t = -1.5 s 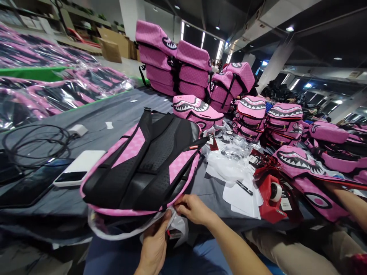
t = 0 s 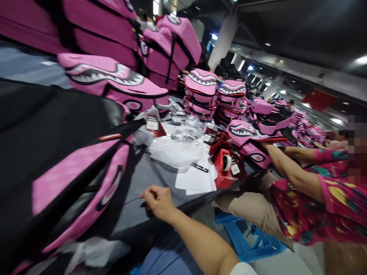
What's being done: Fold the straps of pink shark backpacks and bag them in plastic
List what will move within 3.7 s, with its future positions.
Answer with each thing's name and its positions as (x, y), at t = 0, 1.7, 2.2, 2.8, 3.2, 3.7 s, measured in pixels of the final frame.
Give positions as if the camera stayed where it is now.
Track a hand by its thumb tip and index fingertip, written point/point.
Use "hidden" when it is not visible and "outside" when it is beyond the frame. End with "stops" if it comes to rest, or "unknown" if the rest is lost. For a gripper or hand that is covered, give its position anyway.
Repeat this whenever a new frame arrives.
pink shark backpack with black straps: (52, 164) (52, 164) (52, 164) (52, 164) outside outside
right hand: (144, 194)/(138, 200) (139, 196)/(134, 202) (141, 196)/(136, 203) (128, 219)/(126, 227) outside/(58, 261) (34, 266)/(55, 262)

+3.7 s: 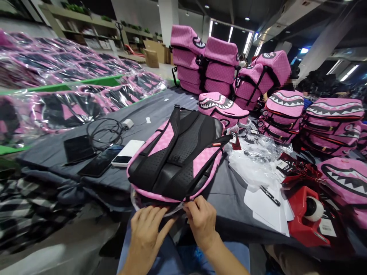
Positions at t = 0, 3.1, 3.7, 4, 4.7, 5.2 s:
pink shark backpack with black straps: (177, 158) (195, 164) (196, 170) (195, 159) (197, 160) (198, 161)
left hand: (170, 218)/(169, 210) (152, 128)/(155, 136) (171, 101)/(167, 107) (197, 124)/(192, 128) (231, 145)/(233, 144) (253, 141)/(260, 135)
right hand: (187, 205)/(187, 208) (164, 143)/(167, 147) (178, 154)/(179, 154) (220, 161)/(220, 163) (227, 143)/(228, 142) (258, 134)/(260, 141)

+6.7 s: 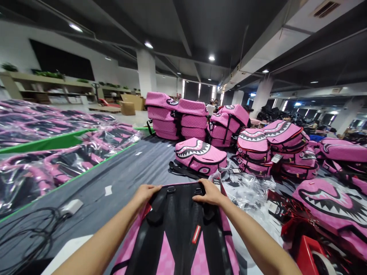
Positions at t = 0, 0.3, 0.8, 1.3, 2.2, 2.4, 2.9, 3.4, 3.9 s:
pink shark backpack with black straps: (175, 241) (175, 241) (174, 244) outside (171, 251) (169, 250) (172, 244) (166, 253) (161, 258)
left hand: (163, 181)/(158, 190) (158, 184)/(155, 189) (172, 194)/(172, 188) (166, 229)/(169, 218) (187, 226)/(182, 207) (187, 228)/(184, 210) (187, 221)/(183, 204) (181, 207)/(179, 199) outside
right hand: (191, 200)/(195, 183) (190, 201)/(191, 185) (189, 203)/(191, 189) (194, 227)/(193, 221) (199, 194)/(196, 186) (199, 197)/(196, 188) (192, 193)/(194, 187) outside/(167, 272) (161, 267)/(165, 264)

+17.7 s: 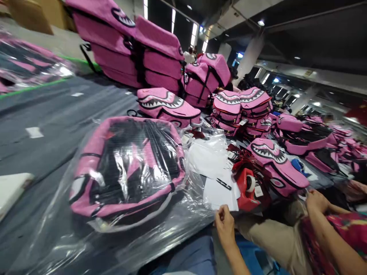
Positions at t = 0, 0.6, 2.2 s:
pink shark backpack with black straps: (131, 168) (144, 166) (137, 167)
clear plastic bag: (126, 191) (142, 195) (131, 193)
right hand: (216, 213)/(217, 219) (209, 201)/(210, 211) (214, 211)/(215, 202)

